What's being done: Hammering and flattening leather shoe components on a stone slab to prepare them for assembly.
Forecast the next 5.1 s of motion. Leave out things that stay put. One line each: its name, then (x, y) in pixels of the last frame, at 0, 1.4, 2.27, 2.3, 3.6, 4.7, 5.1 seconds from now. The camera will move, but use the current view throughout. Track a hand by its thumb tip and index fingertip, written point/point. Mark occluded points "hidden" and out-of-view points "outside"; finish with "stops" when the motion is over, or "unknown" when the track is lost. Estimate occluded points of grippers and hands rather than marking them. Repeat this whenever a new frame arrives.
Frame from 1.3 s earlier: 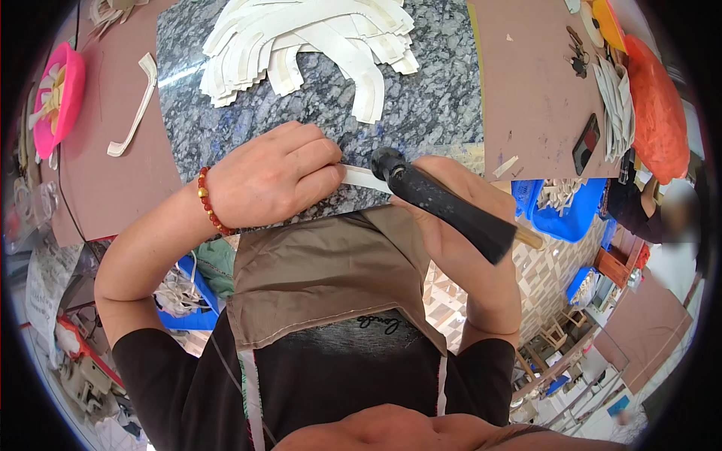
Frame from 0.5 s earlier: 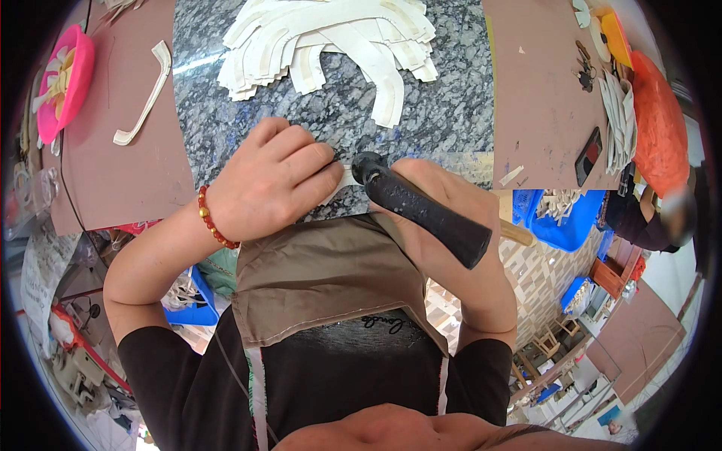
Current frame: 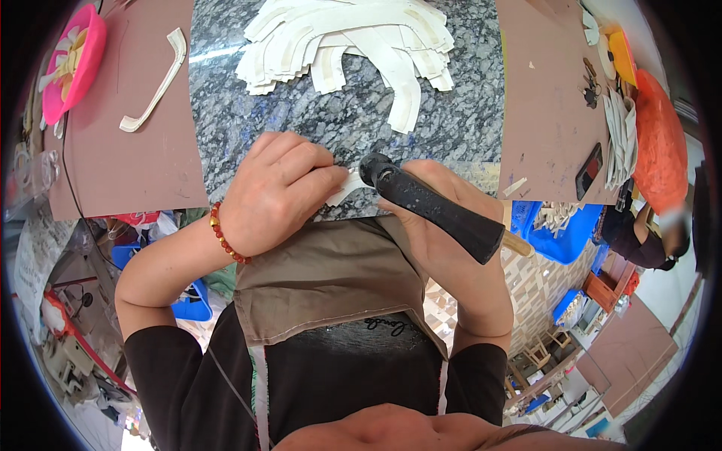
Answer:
black hammer with wooden handle: (433, 207) (411, 219) (392, 229) (397, 223) (490, 218) (466, 191) (462, 204)
curved cream leather strip: (350, 185) (343, 194) (330, 189) (333, 191) (340, 167) (341, 175) (337, 174)
left hand: (322, 193)/(340, 171) (319, 204)/(332, 184) (329, 215)/(323, 199) (331, 213)/(324, 198) (385, 176)/(400, 156) (361, 182)/(375, 167) (331, 189)/(356, 175)
right hand: (402, 200)/(405, 180) (380, 203)/(379, 189) (377, 212)/(383, 196) (373, 212)/(380, 194) (449, 214)/(465, 198) (431, 185)/(444, 172) (418, 196)/(431, 181)

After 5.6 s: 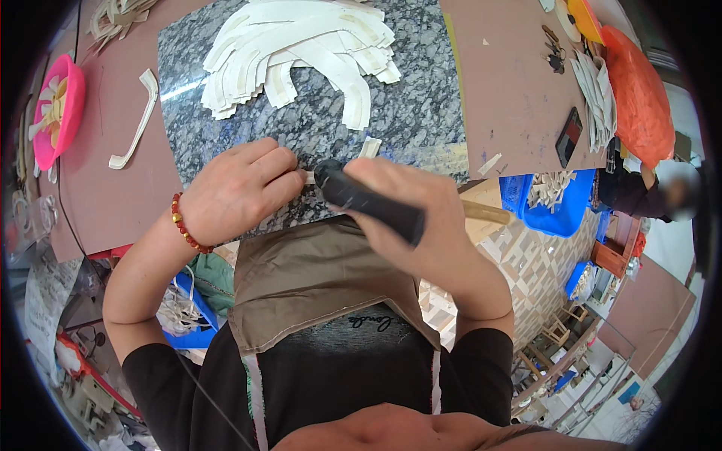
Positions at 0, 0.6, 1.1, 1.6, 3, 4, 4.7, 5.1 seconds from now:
black hammer with wooden handle: (378, 205) (441, 172) (427, 174) (421, 198) (359, 202) (492, 147) (477, 143) (458, 138)
curved cream leather strip: (309, 178) (364, 169) (360, 168) (358, 175) (369, 151) (381, 148) (132, 114) (132, 114)
left hand: (280, 195)/(293, 183) (341, 190)/(351, 177) (331, 201)/(347, 181) (315, 213)/(328, 198) (297, 203)/(289, 177) (377, 180)/(394, 142) (234, 142)/(233, 110) (436, 384)/(473, 367)
right hand: (351, 199)/(359, 181) (394, 173)/(407, 160) (387, 177)/(400, 162) (380, 193)/(390, 180) (340, 202)/(344, 187) (455, 145)/(453, 139) (455, 145)/(454, 143) (429, 140)/(431, 140)

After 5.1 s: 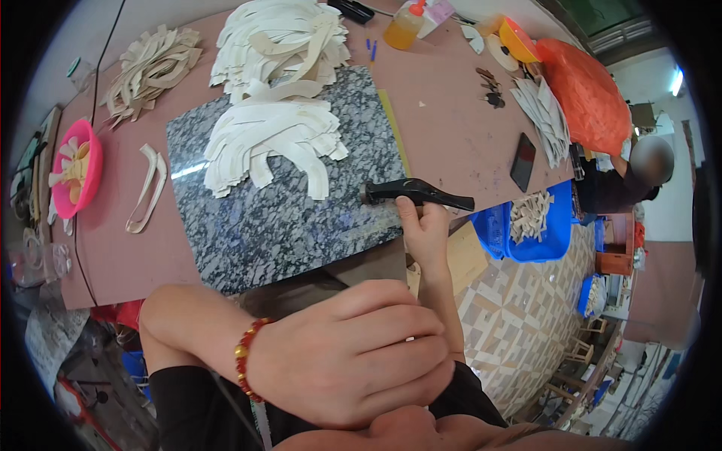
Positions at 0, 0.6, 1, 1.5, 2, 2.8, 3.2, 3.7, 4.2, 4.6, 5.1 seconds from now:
black hammer with wooden handle: (420, 192) (385, 185) (412, 196) (330, 120) (422, 149) (391, 276) (395, 258) (386, 250) (396, 241) (374, 242) (378, 239)
curved cream leather strip: hidden hidden (240, 51) (152, 53) (292, 259) (285, 242) (287, 245) (287, 245) (282, 245) (286, 239) (298, 239)
left hand: (409, 381)/(438, 359) (261, 86)/(278, 74) (229, 65)/(230, 51) (130, 62)/(128, 39) (314, 247)/(332, 237) (312, 239)/(338, 235) (311, 241)/(332, 235) (312, 239)/(328, 230) (302, 236)/(320, 223) (301, 231)/(317, 215) (297, 240)/(313, 225)
right hand: (394, 198)/(398, 198) (360, 193)/(360, 191) (384, 201)/(386, 196) (302, 134)/(320, 128) (386, 167)/(395, 154) (362, 274)/(370, 259) (369, 259)/(376, 243) (362, 250)/(369, 236) (358, 242)/(376, 233) (352, 241)/(357, 230) (353, 241)/(358, 229)

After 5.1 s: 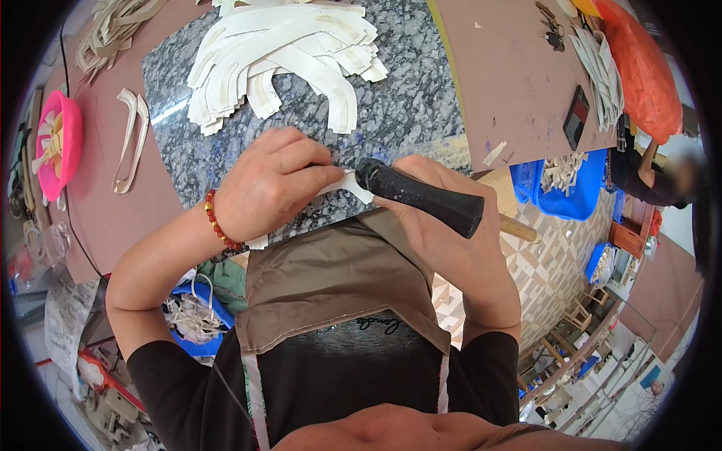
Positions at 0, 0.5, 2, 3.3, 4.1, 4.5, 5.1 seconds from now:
black hammer with wooden handle: (422, 196) (407, 201) (381, 203) (339, 170) (301, 161) (314, 169) (355, 188)
curved cream leather strip: (318, 189) (334, 186) (298, 208) (244, 158) (221, 137) (231, 141) (264, 165)
left hand: (317, 189)/(337, 172) (314, 192)/(328, 176) (274, 241)/(277, 216) (208, 193)/(209, 192) (183, 178)/(185, 172) (191, 181)/(194, 179) (226, 196)/(229, 193)
right hand: (389, 196)/(397, 182) (384, 194)/(389, 182) (343, 213)/(345, 204) (303, 191)/(322, 164) (269, 190)/(295, 168) (282, 195)/(304, 172) (316, 202)/(328, 179)

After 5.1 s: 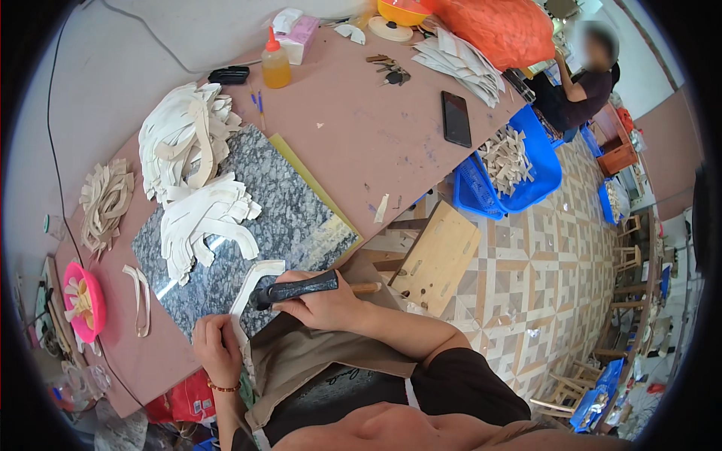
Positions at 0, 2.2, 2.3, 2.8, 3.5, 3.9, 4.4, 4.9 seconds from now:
black hammer with wooden handle: (299, 289) (324, 274) (323, 270) (319, 277) (316, 275) (311, 281) (298, 302) (329, 282)
curved cream leather strip: (241, 298) (281, 299) (287, 293) (281, 296) (284, 294) (281, 298) (277, 311) (280, 294)
left hand: (223, 325)/(224, 322) (274, 308)/(277, 290) (275, 311)/(278, 292) (273, 307)/(269, 289) (272, 317)/(272, 301) (270, 322)/(271, 302) (275, 314)/(265, 306) (278, 296)/(269, 285)
right hand: (276, 308)/(277, 290) (303, 292)/(304, 277) (300, 287)/(301, 273) (298, 292)/(299, 278) (296, 292)/(292, 279) (295, 294)/(290, 282) (287, 306)/(282, 291) (309, 298)/(311, 284)

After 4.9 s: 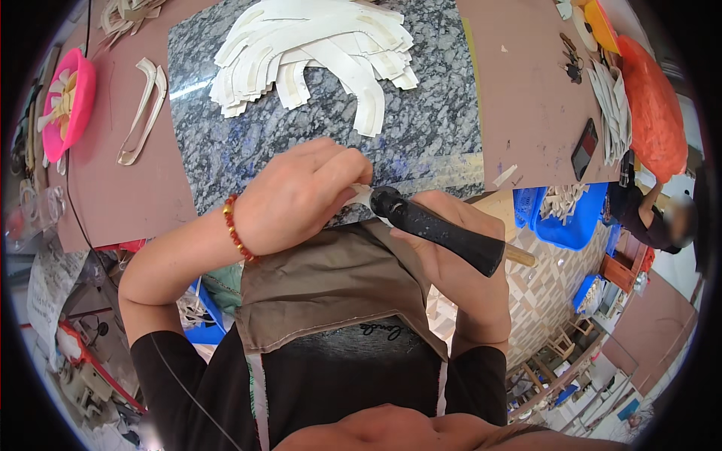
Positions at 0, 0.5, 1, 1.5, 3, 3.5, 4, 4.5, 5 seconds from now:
black hammer with wooden handle: (438, 230) (434, 231) (432, 226) (465, 228) (450, 196) (450, 191) (411, 217) (414, 205) (473, 181)
curved cream leather strip: (359, 195) (363, 215) (348, 193) (273, 201) (319, 191) (322, 186) (322, 189) (322, 185) hidden
left hand: (349, 193)/(356, 179) (345, 202)/(360, 195) (328, 206)/(346, 171) (260, 208)/(251, 180) (358, 197)/(376, 173) (337, 193)/(357, 181) (314, 204)/(333, 189) (280, 204)/(298, 187) (356, 198)/(377, 182)
right hand: (399, 227)/(415, 217) (393, 227)/(413, 218) (389, 227)/(410, 213) (419, 228)/(440, 208) (409, 179)/(431, 166) (409, 188)/(430, 178) (391, 210)/(401, 196) (385, 212)/(387, 188) (415, 186)/(431, 172)

